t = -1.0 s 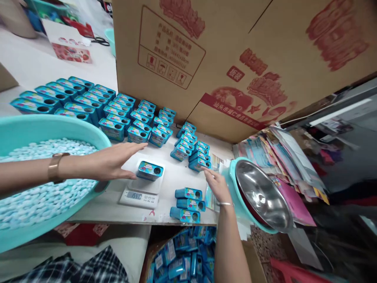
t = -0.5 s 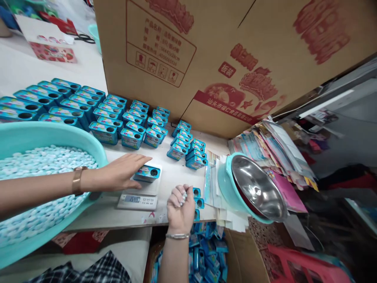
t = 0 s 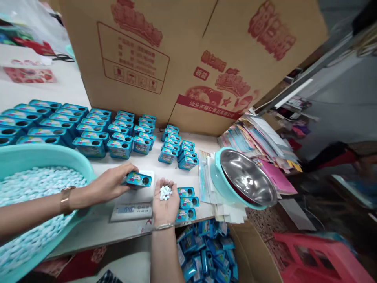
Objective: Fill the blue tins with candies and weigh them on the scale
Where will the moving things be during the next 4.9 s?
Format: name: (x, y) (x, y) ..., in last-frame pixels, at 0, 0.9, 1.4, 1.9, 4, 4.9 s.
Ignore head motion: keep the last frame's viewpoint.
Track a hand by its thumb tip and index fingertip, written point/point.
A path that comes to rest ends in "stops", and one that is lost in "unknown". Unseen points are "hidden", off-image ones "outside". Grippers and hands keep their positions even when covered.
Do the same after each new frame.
blue candy tin: (138, 180) (143, 173) (184, 168) (187, 168) stops
blue candy tin: (185, 192) (185, 192) (185, 192) (187, 192) (150, 183) (147, 178)
handful of pale blue and white candies: (166, 192) (194, 201) (213, 206) (218, 223) hidden (157, 190)
left hand: (133, 183)/(137, 175) (140, 177)/(146, 169) (183, 172)/(183, 164) (182, 204)/(191, 189) (139, 179)/(152, 180) (138, 176)/(145, 178)

